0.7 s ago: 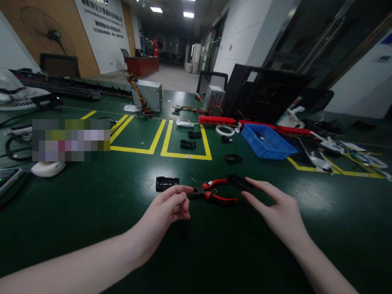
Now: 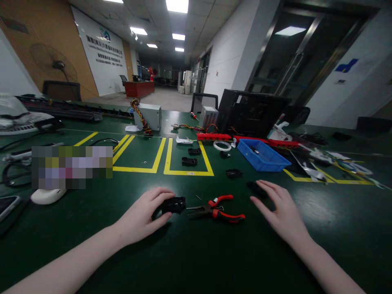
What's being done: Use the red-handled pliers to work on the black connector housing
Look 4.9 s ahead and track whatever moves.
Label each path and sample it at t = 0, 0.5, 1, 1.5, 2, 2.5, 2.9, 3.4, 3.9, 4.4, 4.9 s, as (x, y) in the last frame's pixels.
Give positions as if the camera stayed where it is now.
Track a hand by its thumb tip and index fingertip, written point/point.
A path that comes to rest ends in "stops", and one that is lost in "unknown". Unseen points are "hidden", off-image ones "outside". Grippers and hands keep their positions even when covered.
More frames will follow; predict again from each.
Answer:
black connector housing: (173, 205) (173, 204) (172, 206) (176, 207) (173, 207) (170, 207) (172, 210) (176, 216) (176, 218) (175, 218) (173, 217)
red-handled pliers: (213, 209) (208, 205) (217, 185) (208, 205) (206, 208) (202, 210) (199, 210) (201, 213) stops
left hand: (168, 210)/(177, 197) (166, 210)/(176, 207) (170, 217)/(168, 212) (168, 213)/(181, 200) (167, 213)/(182, 202) (170, 217)/(180, 202) (170, 216)/(179, 202) (170, 222)/(180, 208) (169, 223)/(182, 212) (170, 224)/(182, 209) (169, 224)/(180, 209)
right hand: (252, 199)/(253, 183) (211, 213)/(210, 193) (219, 192)/(222, 175) (211, 211)/(213, 194) (210, 215)/(211, 199) (208, 216)/(207, 200) (207, 218)/(207, 201) unknown

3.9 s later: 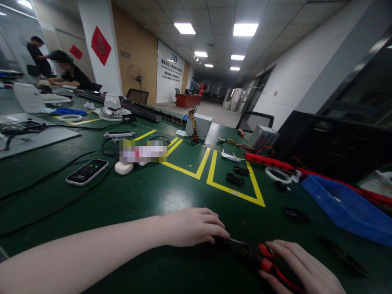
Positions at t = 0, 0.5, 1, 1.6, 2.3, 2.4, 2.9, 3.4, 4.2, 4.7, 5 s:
black connector housing: (220, 240) (219, 240) (216, 237) (211, 236) (212, 238) (212, 238) (212, 238) (215, 238) (215, 241) (215, 244) (214, 236)
red-handled pliers: (263, 257) (264, 254) (263, 255) (261, 256) (271, 250) (268, 252) (260, 256) (263, 254) (262, 246) (266, 251) (255, 231)
left hand: (213, 242)/(230, 238) (213, 243)/(230, 234) (211, 243)/(227, 233) (214, 246)/(223, 238) (212, 246)/(226, 240) (212, 246)/(226, 240) (213, 245)/(225, 240) (216, 243)/(227, 239) (214, 243)/(227, 241) (219, 258)/(227, 241) (219, 250)/(222, 238)
right hand: (265, 271)/(265, 245) (265, 267)/(267, 241) (260, 264)/(263, 245) (259, 266)/(263, 246) (267, 261)/(272, 241) (265, 263)/(269, 239) (259, 266)/(262, 245) (268, 263)/(265, 242) (268, 244)/(254, 226) (266, 249)/(258, 236) (260, 232)/(248, 222)

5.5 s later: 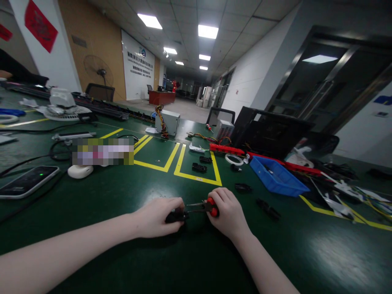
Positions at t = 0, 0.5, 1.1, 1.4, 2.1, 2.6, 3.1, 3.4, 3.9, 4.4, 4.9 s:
black connector housing: (176, 216) (182, 216) (184, 214) (183, 214) (184, 217) (183, 219) (183, 217) (182, 215) (180, 214) stops
red-handled pliers: (211, 206) (212, 209) (205, 205) (205, 207) (207, 212) (207, 214) (207, 212) (208, 210) stops
left hand: (181, 223)/(182, 215) (191, 223)/(190, 216) (189, 225)/(189, 210) (188, 225)/(189, 208) (188, 230)/(191, 210) (189, 232)/(187, 218) (187, 230)/(192, 209) (186, 227)/(194, 206) (187, 224)/(193, 207) (188, 223)/(192, 210) (188, 224)/(195, 207)
right hand: (210, 205)/(207, 198) (202, 210)/(210, 204) (204, 202)/(205, 203) (202, 204)/(205, 207) (194, 218)/(206, 213) (203, 218)/(206, 214) (202, 215)/(206, 213) (204, 214)/(207, 211) stops

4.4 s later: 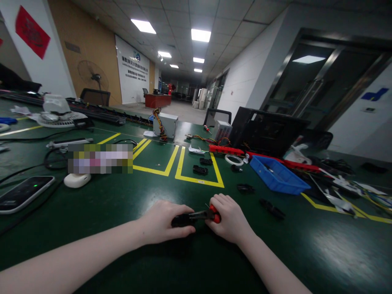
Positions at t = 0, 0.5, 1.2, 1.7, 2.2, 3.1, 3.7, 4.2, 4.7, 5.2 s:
black connector housing: (183, 220) (183, 219) (183, 214) stops
left hand: (193, 230)/(196, 215) (193, 230)/(199, 212) (193, 225)/(186, 215) (192, 224)/(188, 211) (194, 226)/(187, 213) (190, 222)/(188, 210) (192, 222)/(185, 213) (190, 226)/(188, 208) (192, 226)/(186, 214) (192, 226)/(188, 212)

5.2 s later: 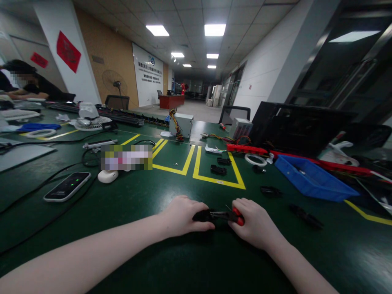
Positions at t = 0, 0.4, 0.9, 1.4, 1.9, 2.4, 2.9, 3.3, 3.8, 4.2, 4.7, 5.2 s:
red-handled pliers: (236, 216) (236, 217) (236, 213) (241, 218) (243, 211) (241, 211) (243, 213) (240, 214) (240, 216) stops
left hand: (213, 228)/(208, 214) (214, 229)/(207, 216) (212, 228)/(211, 211) (212, 224)/(211, 210) (211, 219)/(210, 207) (212, 226)/(211, 213) (212, 224)/(210, 212) (212, 226)/(211, 213) (213, 227)/(209, 217) (213, 230)/(210, 213) stops
right hand: (231, 218)/(236, 219) (231, 218)/(235, 219) (229, 217)/(229, 206) (240, 231)/(236, 203) (248, 216)/(241, 202) (246, 212)/(243, 200) (246, 214)/(243, 202) (244, 217)/(240, 205) (244, 218)/(239, 207) stops

